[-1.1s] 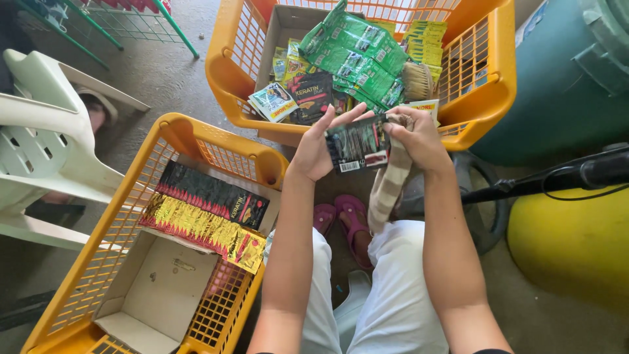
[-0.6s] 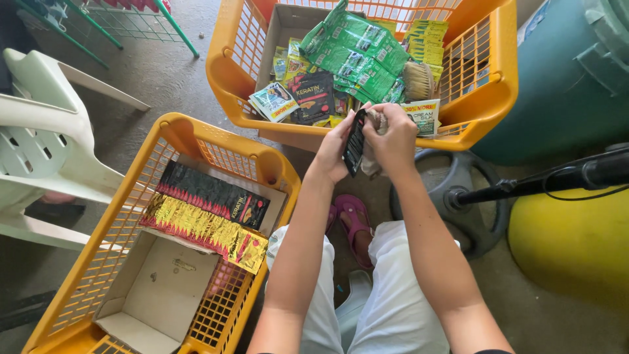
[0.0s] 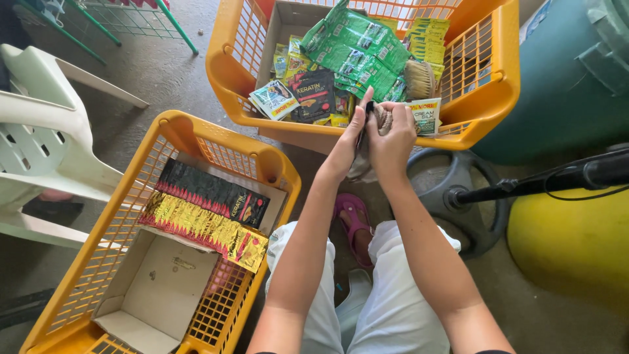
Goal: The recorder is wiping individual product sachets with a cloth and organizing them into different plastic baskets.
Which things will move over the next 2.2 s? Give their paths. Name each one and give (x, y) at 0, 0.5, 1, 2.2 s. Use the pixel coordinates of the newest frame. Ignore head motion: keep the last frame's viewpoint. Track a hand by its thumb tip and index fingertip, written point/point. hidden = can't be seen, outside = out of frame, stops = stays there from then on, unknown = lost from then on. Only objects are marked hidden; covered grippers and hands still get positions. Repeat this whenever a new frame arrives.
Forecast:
beige striped cloth: (374, 138) (371, 148) (361, 161) (366, 142)
left hand: (359, 108)/(367, 88) (362, 112)/(375, 89) (362, 115)/(377, 95) (355, 123)/(364, 103)
right hand: (368, 114)/(378, 108) (358, 123)/(362, 131) (346, 140)/(350, 152) (361, 125)/(360, 141)

